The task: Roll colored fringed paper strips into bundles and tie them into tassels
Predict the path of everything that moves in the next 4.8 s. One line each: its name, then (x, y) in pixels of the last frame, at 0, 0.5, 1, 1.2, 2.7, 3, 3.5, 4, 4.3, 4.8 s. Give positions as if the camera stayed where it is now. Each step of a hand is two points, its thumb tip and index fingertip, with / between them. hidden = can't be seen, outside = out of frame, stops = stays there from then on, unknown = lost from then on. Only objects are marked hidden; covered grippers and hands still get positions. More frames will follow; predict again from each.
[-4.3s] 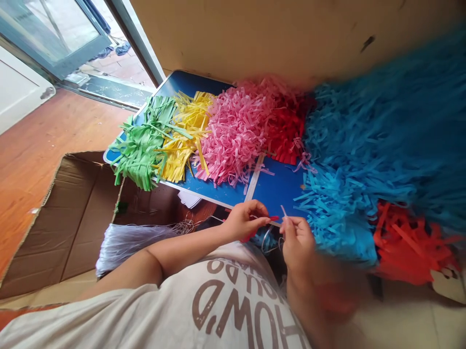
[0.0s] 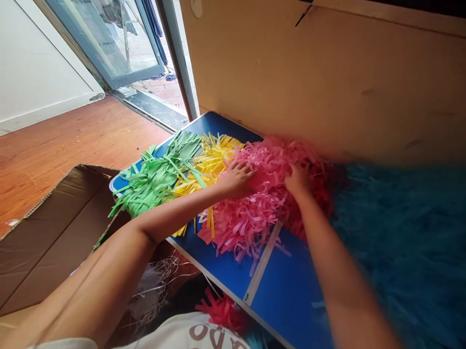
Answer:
pink fringed paper strip: hidden hidden (261, 171) (263, 168) (250, 55) (253, 109) (291, 259) (303, 296) (295, 295) (292, 296)
left hand: (255, 191)/(258, 171) (256, 203)/(258, 202) (268, 181)/(267, 182) (264, 174)/(266, 173) (234, 25)/(231, 28) (256, 143)/(253, 145) (271, 269)/(281, 263) (275, 284)/(276, 287) (284, 298)/(282, 296) (279, 320)/(280, 311)
right hand: (288, 173)/(287, 164) (262, 169)/(259, 169) (265, 165)/(265, 167) (269, 163)/(267, 165) (257, 180)/(261, 179) (255, 203)/(246, 195) (255, 279)/(247, 259) outside (277, 344)/(292, 316) (289, 331)/(292, 301)

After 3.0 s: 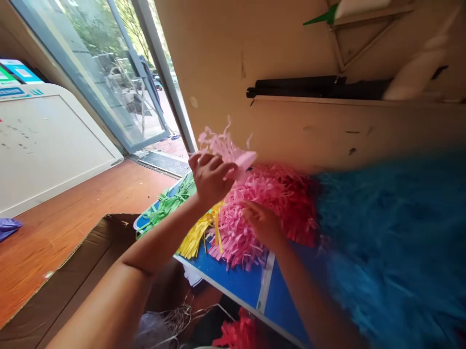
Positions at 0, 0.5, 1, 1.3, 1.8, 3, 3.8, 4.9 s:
pink fringed paper strip: (230, 153) (273, 238) (309, 292) (302, 292) (299, 295) (295, 298) (302, 293) (310, 296)
left hand: (235, 169)/(234, 170) (259, 243)/(266, 240) (283, 286)/(285, 290) (295, 301)/(293, 302) (293, 323)/(295, 317) (281, 317)/(280, 301) (285, 291)/(288, 292) (294, 288)/(295, 286)
right hand: (246, 209)/(241, 206) (253, 260)/(246, 249) outside/(443, 342) (293, 341)/(299, 307) (302, 327)/(300, 298) (312, 327)/(309, 329) (315, 310)/(314, 315) (324, 298)/(334, 300)

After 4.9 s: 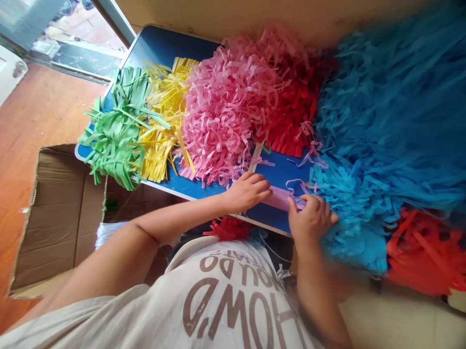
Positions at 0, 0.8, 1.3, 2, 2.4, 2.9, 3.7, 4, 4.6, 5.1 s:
pink fringed paper strip: (280, 199) (273, 193) (270, 191) (274, 192) (269, 192) (270, 193) (275, 194) (272, 193) (270, 193) (269, 194)
left hand: (266, 195)/(268, 193) (258, 190)/(256, 192) (258, 184)/(250, 186) (267, 192)/(262, 192) (258, 190)/(256, 191) (255, 188)/(251, 187) (262, 190)/(262, 189) (264, 195)/(258, 194) (257, 193)/(257, 191) (256, 189)/(253, 188)
right hand: (292, 198)/(302, 198) (280, 202)/(278, 200) (284, 191)/(289, 201) (277, 192)/(278, 196) (281, 196)/(275, 196) (289, 198)/(287, 200) (288, 196)/(284, 197) (283, 194)/(282, 198) (283, 196)/(281, 198) (286, 196)/(286, 199)

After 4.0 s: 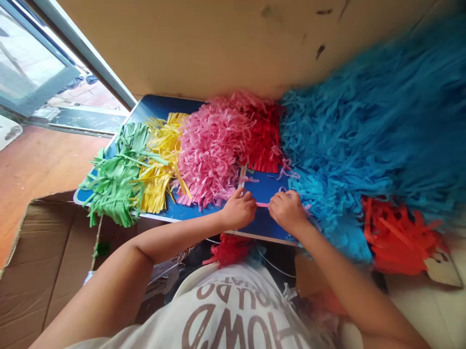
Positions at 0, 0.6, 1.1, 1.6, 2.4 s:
pink fringed paper strip: (262, 205) (260, 205) (260, 207) (265, 207) (266, 241)
left hand: (255, 207)/(251, 208) (249, 207)/(249, 206) (248, 204)/(245, 204) (254, 208)/(254, 207) (257, 215)/(260, 212)
right hand: (271, 204)/(271, 208) (271, 205)/(270, 208) (274, 206)/(276, 209) (274, 205)/(274, 206) (260, 218)/(260, 223)

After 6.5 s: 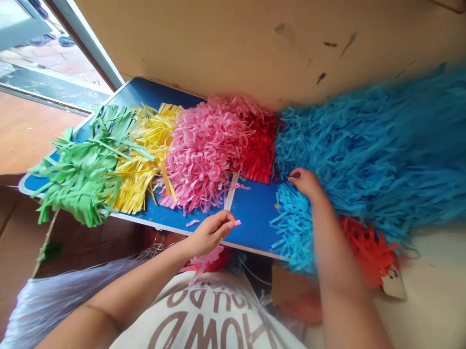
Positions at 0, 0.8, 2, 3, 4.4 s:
pink fringed paper strip: (211, 250) (232, 246) (209, 247) (231, 246) (238, 257)
left hand: (237, 221)/(232, 228) (254, 219)/(254, 222) (233, 214)/(232, 220) (249, 227)/(249, 227) (257, 244)/(258, 243)
right hand: (289, 178)/(289, 176) (259, 218)/(259, 218) (237, 157)/(234, 158) (254, 226)/(257, 220) (265, 245)/(262, 244)

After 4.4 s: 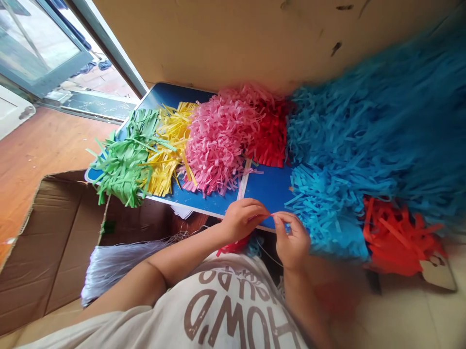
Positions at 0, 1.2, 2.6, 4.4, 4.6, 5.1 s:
pink fringed paper strip: (251, 228) (253, 262) (241, 240) (219, 241) (219, 241) hidden
white string: (272, 258) (328, 289) (264, 224) hidden hidden hidden
left hand: (268, 215)/(270, 217) (282, 262)/(277, 266) (258, 218)/(256, 217) (174, 138)/(174, 134) (176, 155)/(176, 150) (171, 153)/(165, 144)
right hand: (277, 218)/(273, 218) (334, 294)/(326, 290) (266, 229)/(262, 232) (239, 189)/(236, 181) (196, 145)/(197, 146) (190, 136)/(197, 134)

